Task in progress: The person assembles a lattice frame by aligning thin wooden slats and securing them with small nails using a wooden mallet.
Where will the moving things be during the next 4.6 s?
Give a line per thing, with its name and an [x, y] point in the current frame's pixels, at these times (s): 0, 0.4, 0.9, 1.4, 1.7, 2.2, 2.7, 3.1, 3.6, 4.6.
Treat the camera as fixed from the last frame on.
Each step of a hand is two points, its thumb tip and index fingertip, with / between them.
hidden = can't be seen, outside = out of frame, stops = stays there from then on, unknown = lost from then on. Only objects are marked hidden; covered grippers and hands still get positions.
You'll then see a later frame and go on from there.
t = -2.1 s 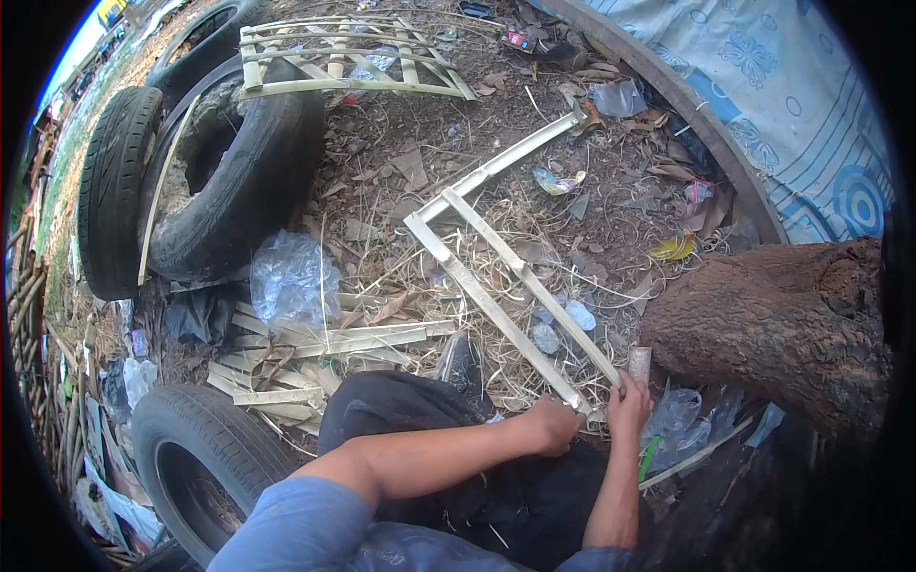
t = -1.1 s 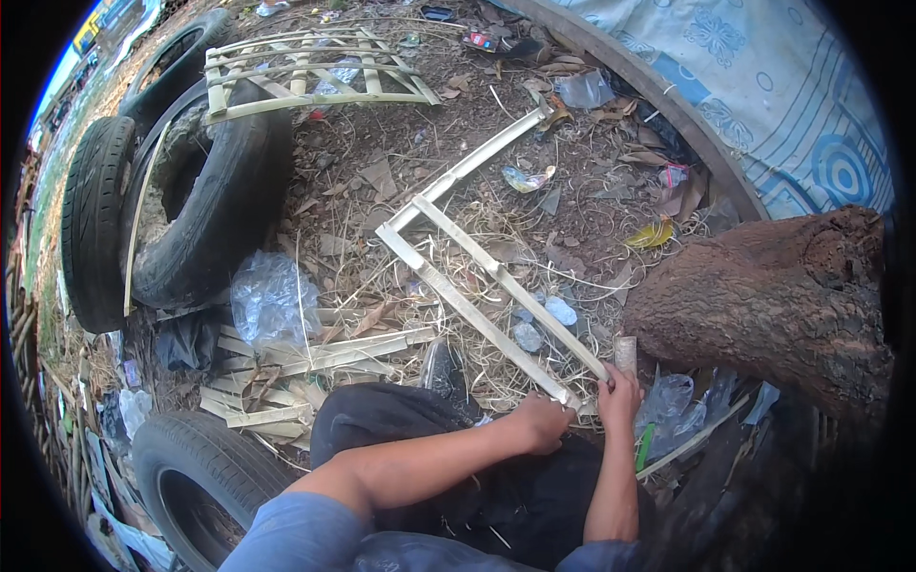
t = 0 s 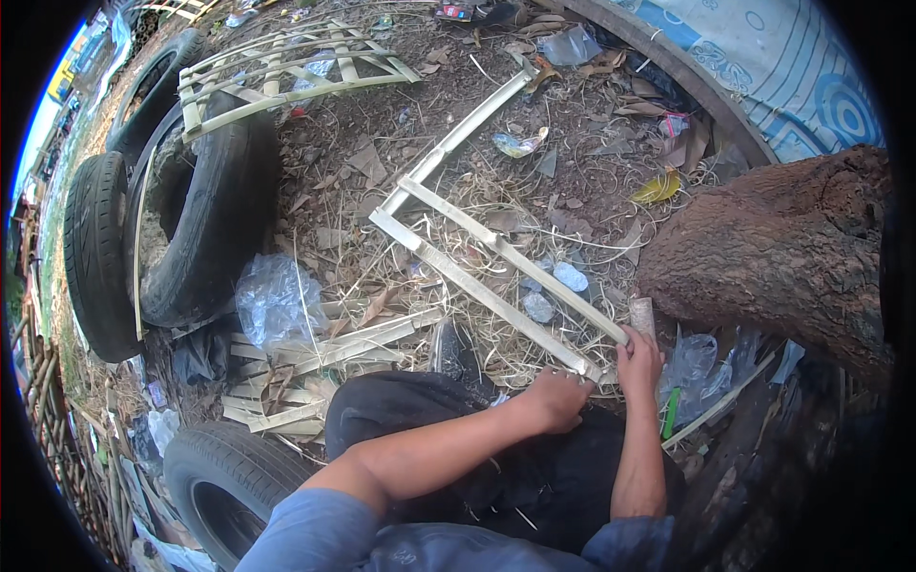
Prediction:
single bamboo slat: [515, 257] [515, 259] [520, 259] [516, 259] [520, 252] [524, 255] [518, 251] [514, 249] [509, 259] [530, 232]
curly bamboo shavings: hidden hidden hidden hidden hidden [550, 503] [564, 440] stops
left hand: [575, 422]/[582, 386] [575, 422]/[581, 386] [483, 259]/[466, 232] [470, 248]/[467, 238] [488, 250]/[482, 250] [572, 480]/[578, 474] [576, 355]/[572, 317] [544, 306]/[528, 271] [472, 252]/[447, 232] [359, 241]/[340, 231]
right hand: [619, 350]/[625, 328] [618, 353]/[625, 330] [620, 349]/[627, 328] [614, 346]/[621, 328] [615, 344]/[622, 327] [614, 349]/[622, 325] [603, 337]/[609, 317] [604, 338]/[606, 318] [596, 333]/[597, 311] [606, 318]/[650, 282]

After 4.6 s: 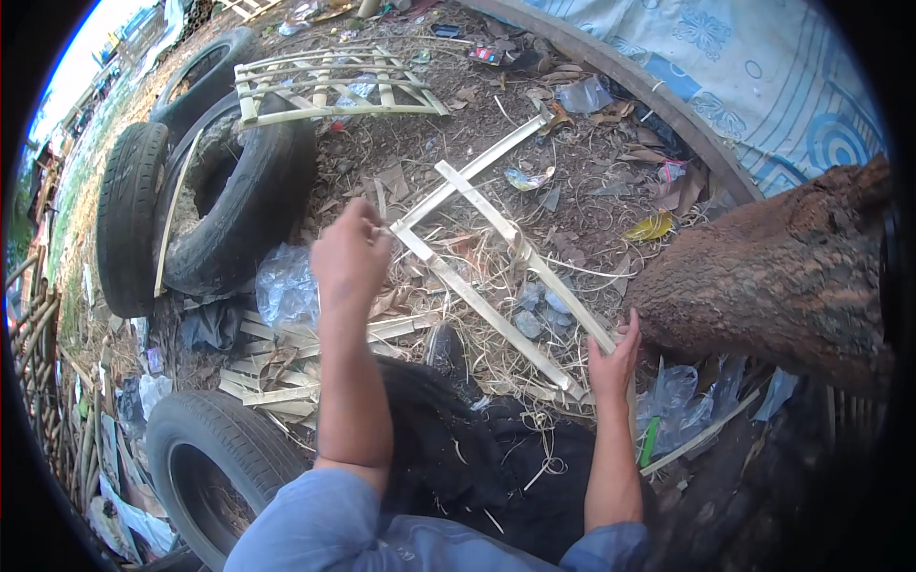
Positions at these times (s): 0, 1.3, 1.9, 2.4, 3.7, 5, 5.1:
single bamboo slat: [530, 255] [497, 267] [499, 271] [519, 282] [519, 282] [535, 280] [522, 256]
L-shaped joined bamboo slats: [399, 227] [399, 227] [399, 227] [399, 227] [399, 227] [417, 212] [414, 208]
round wooden mallet stick: [630, 386] [630, 386] [630, 386] [623, 368] [628, 367] [631, 381] [631, 381]
left hand: [382, 236]/[368, 225] [352, 386]/[329, 353] [351, 383]/[327, 352] [360, 386]/[338, 355] [371, 397]/[341, 362] [433, 222]/[433, 234] [425, 221]/[424, 230]
right hand: [592, 341]/[635, 309] [571, 327]/[582, 299] [565, 332]/[580, 306] [612, 356]/[629, 347] [615, 376]/[641, 358] [467, 215]/[467, 205] [461, 199]/[462, 188]

